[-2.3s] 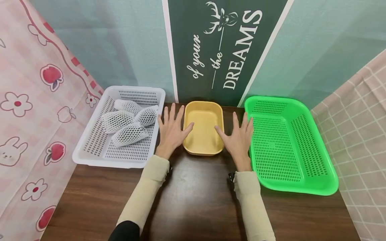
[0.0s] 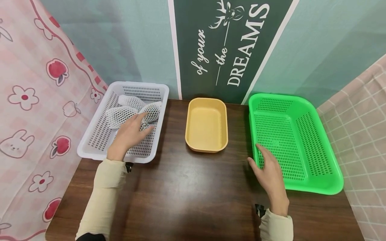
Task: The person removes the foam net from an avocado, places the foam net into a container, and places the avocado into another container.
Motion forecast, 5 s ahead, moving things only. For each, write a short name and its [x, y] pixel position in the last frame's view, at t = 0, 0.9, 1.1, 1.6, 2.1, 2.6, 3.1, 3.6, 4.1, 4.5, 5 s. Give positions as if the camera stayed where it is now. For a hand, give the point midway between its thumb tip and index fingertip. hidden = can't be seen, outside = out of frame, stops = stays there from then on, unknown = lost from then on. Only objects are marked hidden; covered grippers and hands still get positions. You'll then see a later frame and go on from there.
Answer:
white foam net: [150, 112] [150, 112] [150, 112] [150, 112] [150, 112] [150, 112] [150, 112] [157, 106] [157, 104] [156, 101] [159, 97]
dark green avocado: [150, 113] [150, 113] [150, 113] [150, 113] [150, 113] [150, 113] [150, 113] [156, 108] [156, 105] [155, 102] [157, 98]
left hand: [151, 120] [145, 113] [145, 115] [148, 113] [157, 107] [158, 111] [157, 111] [157, 112] [154, 109] [154, 107] [155, 103]
right hand: [258, 152] [259, 161] stops

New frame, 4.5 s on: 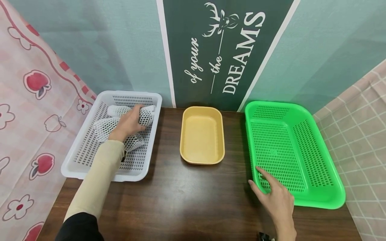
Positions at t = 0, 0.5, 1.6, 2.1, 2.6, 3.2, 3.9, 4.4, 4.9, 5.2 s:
white foam net: [146, 116] [148, 113] [168, 132] [177, 152] [187, 171] [195, 181] [199, 184] [203, 186] [198, 182] [197, 181]
dark green avocado: [145, 116] [146, 113] [166, 133] [175, 153] [184, 172] [193, 181] [196, 184] [201, 186] [196, 182] [197, 182]
left hand: [146, 116] [147, 112] [167, 133] [177, 152] [186, 171] [194, 182] [199, 185] [205, 186] [199, 183] [197, 182]
right hand: [258, 177] [258, 177] [259, 177] [259, 177] [258, 177] [251, 178] [222, 187] stops

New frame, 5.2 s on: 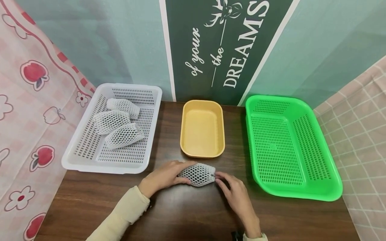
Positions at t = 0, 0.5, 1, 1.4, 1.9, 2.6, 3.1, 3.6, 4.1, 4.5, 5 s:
white foam net: [198, 175] [198, 175] [198, 177] [199, 177] [199, 177] [199, 176] [199, 173] [196, 162] [205, 148] [206, 145] [208, 142]
dark green avocado: [197, 175] [198, 175] [199, 177] [201, 177] [204, 177] [207, 177] [215, 175] [227, 168] [250, 163] [266, 160] [269, 161]
left hand: [197, 175] [194, 176] [194, 178] [195, 179] [194, 179] [195, 177] [191, 172] [186, 158] [193, 145] [196, 141] [199, 139]
right hand: [219, 180] [218, 180] [217, 180] [216, 180] [214, 179] [213, 179] [221, 178] [237, 175] [261, 170] [275, 166] [279, 166]

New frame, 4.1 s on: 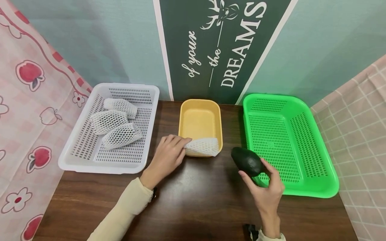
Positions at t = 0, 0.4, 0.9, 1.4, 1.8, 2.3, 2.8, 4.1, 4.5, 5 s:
dark green avocado: [247, 161] [263, 159] [267, 159] [267, 159] [266, 160] [265, 165] stops
left hand: [191, 144] [194, 140] [197, 138] [197, 139] [195, 140] [193, 142] [192, 145] [165, 132] [156, 127] [144, 121]
right hand: [258, 168] [272, 165] [277, 164] [276, 164] [276, 165] [274, 167] [275, 164] stops

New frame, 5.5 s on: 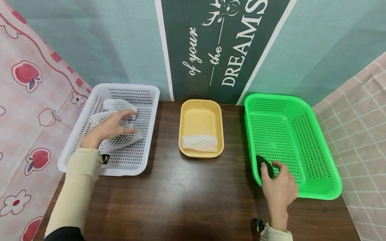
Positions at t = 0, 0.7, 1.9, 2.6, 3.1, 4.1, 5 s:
white foam net: [122, 139] [122, 139] [128, 137] [132, 138] [132, 137] [141, 123] hidden
dark green avocado: [122, 139] [122, 139] [127, 136] [129, 137] [129, 135] [134, 122] [167, 137]
left hand: [138, 123] [137, 134] [133, 136] [132, 138] [133, 137] [136, 123] [163, 138]

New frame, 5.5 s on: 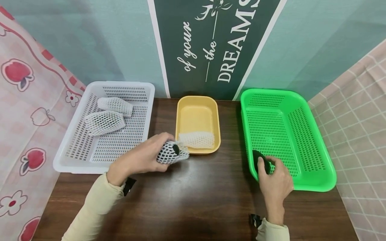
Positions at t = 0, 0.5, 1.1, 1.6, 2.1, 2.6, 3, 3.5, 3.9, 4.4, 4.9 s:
white foam net: [172, 153] [186, 166] [199, 175] [200, 176] [194, 168] [194, 169] stops
dark green avocado: [170, 152] [184, 166] [197, 174] [197, 174] [193, 166] [193, 166] [194, 166] [196, 167] [198, 167] [202, 168] [204, 169]
left hand: [174, 156] [189, 170] [202, 179] [204, 178] [194, 169] stops
right hand: [271, 159] [271, 159] [271, 160] [270, 161] [268, 161] [258, 160] [250, 161] [218, 168] [212, 169] [208, 170] [206, 170]

